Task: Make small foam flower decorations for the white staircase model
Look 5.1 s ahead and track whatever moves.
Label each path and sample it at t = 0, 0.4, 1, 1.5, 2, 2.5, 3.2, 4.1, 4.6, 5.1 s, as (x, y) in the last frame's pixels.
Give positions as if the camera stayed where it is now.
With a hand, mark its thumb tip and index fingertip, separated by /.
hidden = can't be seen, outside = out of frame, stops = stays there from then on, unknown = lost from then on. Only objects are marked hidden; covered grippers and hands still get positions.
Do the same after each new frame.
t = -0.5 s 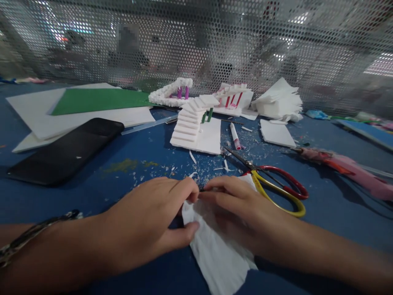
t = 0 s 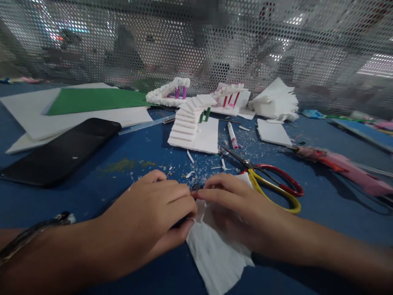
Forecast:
torn white tissue paper: (217, 236) (218, 231) (219, 234) (218, 233) (225, 213) (225, 208) (229, 211) stops
left hand: (189, 217)/(190, 223) (191, 221)/(196, 228) (196, 218)/(204, 206) (195, 201)/(196, 203) (197, 200)/(200, 196) (187, 234)/(197, 227) (200, 221)/(193, 223) (203, 237)/(207, 240) (211, 257)/(204, 261) (212, 253)/(209, 256)
right hand: (221, 216)/(193, 202) (217, 215)/(196, 208) (222, 208)/(204, 199) (219, 227)/(203, 223) (205, 264)/(178, 263) (216, 248)/(219, 264) outside/(214, 266) (258, 272)/(241, 263) (230, 262)/(233, 271) (249, 274)/(241, 264)

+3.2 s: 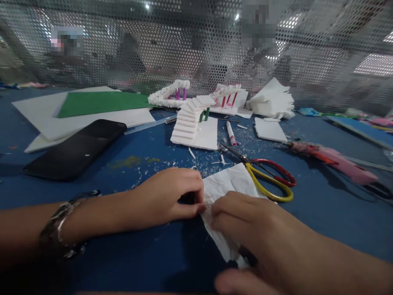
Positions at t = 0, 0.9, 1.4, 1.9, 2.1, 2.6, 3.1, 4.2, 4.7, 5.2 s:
torn white tissue paper: (228, 197) (231, 197) (229, 197) (229, 198) (229, 199) (231, 202) (226, 193) (223, 192) (225, 209) (219, 204)
left hand: (203, 206)/(197, 208) (206, 219)/(209, 222) (213, 233)/(207, 238) (214, 231)/(211, 233) (212, 228)/(213, 232) (210, 226)/(212, 232) (202, 233)/(202, 236) (201, 187)/(207, 174) (209, 190)/(211, 185) (207, 177)/(202, 186)
right hand: (214, 266)/(216, 242) (252, 240)/(239, 239) (229, 234)/(232, 246) (245, 242)/(239, 240) (256, 238)/(248, 244) (250, 235)/(255, 255) (227, 243)/(224, 239) (217, 181)/(226, 191) (212, 189)/(220, 200) (215, 195)/(207, 175)

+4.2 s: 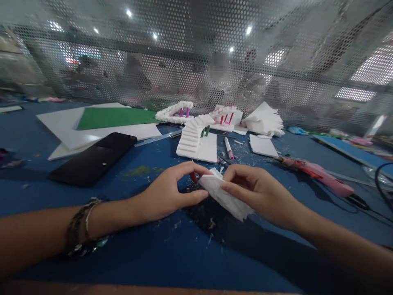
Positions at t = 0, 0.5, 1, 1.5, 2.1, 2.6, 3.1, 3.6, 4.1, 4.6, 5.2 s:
torn white tissue paper: (223, 195) (225, 208) (220, 204) (216, 207) (216, 219) (218, 222) (219, 221) (214, 220) (214, 222) (216, 224) (219, 224)
left hand: (206, 191)/(210, 181) (213, 193)/(213, 189) (211, 182)/(206, 190) (212, 187)/(212, 199) (214, 195)/(219, 203) (218, 205)/(223, 205) (215, 200)/(221, 205) (214, 198)/(214, 205) (216, 201)/(216, 208) (215, 200)/(215, 208) (214, 203)/(214, 209)
right hand: (218, 185)/(225, 194) (215, 192)/(221, 201) (217, 197)/(211, 181) (218, 206)/(209, 202) (217, 202)/(217, 207) (218, 198)/(224, 206) (223, 196)/(228, 203) (226, 206)/(217, 209) (239, 220)/(220, 218) (226, 220)/(216, 209) (222, 206)/(228, 209)

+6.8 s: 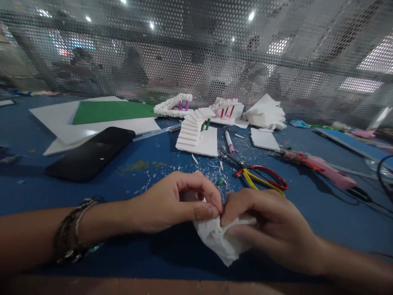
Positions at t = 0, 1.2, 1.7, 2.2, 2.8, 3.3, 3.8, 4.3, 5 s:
torn white tissue paper: (221, 233) (228, 231) (226, 229) (232, 226) (229, 228) (225, 232) (224, 228) (225, 227) (221, 218)
left hand: (220, 213)/(216, 218) (220, 220)/(223, 224) (221, 214)/(222, 202) (221, 216)/(229, 210) (220, 205)/(227, 209) (221, 209)/(225, 214) (218, 205)/(222, 209) (217, 210)/(225, 213) (214, 223)/(224, 192)
right hand: (222, 230)/(224, 232) (226, 224)/(232, 225) (224, 222)/(230, 222) (226, 211)/(238, 217) (238, 218)/(230, 220) (245, 231)/(224, 228) (227, 207)/(232, 211) (225, 211)/(227, 209) (227, 209)/(225, 205)

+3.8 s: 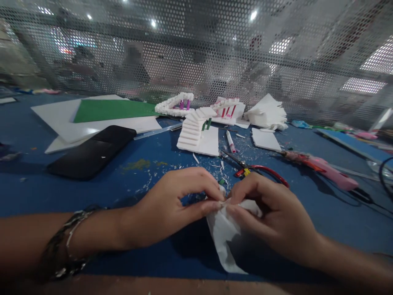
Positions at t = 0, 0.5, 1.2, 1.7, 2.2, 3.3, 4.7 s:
torn white tissue paper: (226, 228) (227, 227) (222, 218) (198, 203) (224, 204) (207, 207) (208, 200)
left hand: (220, 204)/(224, 209) (219, 210)/(227, 212) (216, 223)/(226, 192) (200, 170)/(189, 178) (221, 159)/(201, 175) (171, 187)/(187, 194) (190, 183)/(199, 175)
right hand: (229, 207)/(234, 211) (226, 211)/(229, 209) (228, 209)/(227, 205) (280, 278)/(247, 214) (237, 171)/(244, 184) (244, 191)/(229, 198) (240, 181)/(232, 189)

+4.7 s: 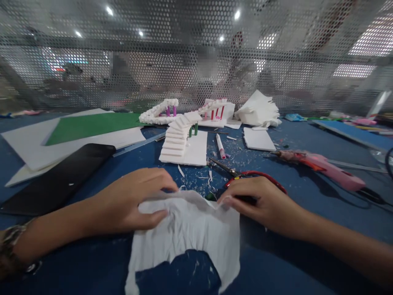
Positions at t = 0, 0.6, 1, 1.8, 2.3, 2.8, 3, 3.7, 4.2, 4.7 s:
torn white tissue paper: (187, 228) (198, 249) (197, 251) (197, 253) (197, 254) (197, 258) (196, 257) (196, 258) (196, 259) (196, 254)
left hand: (166, 208)/(178, 196) (205, 208)/(212, 202) (201, 216)/(209, 218) (203, 219)/(210, 222) (201, 222)/(214, 226) (212, 215)/(217, 213) (210, 206)/(215, 211) (215, 209)/(212, 208) (215, 210)/(215, 210) (204, 209)/(212, 216)
right hand: (224, 199)/(217, 208) (230, 205)/(223, 195) (223, 211)/(221, 220) (227, 216)/(222, 210) (229, 215)/(223, 223) (226, 224)/(219, 217) (229, 216)/(225, 214) (225, 217)/(224, 226) (221, 213)/(225, 218) (230, 213)/(228, 223)

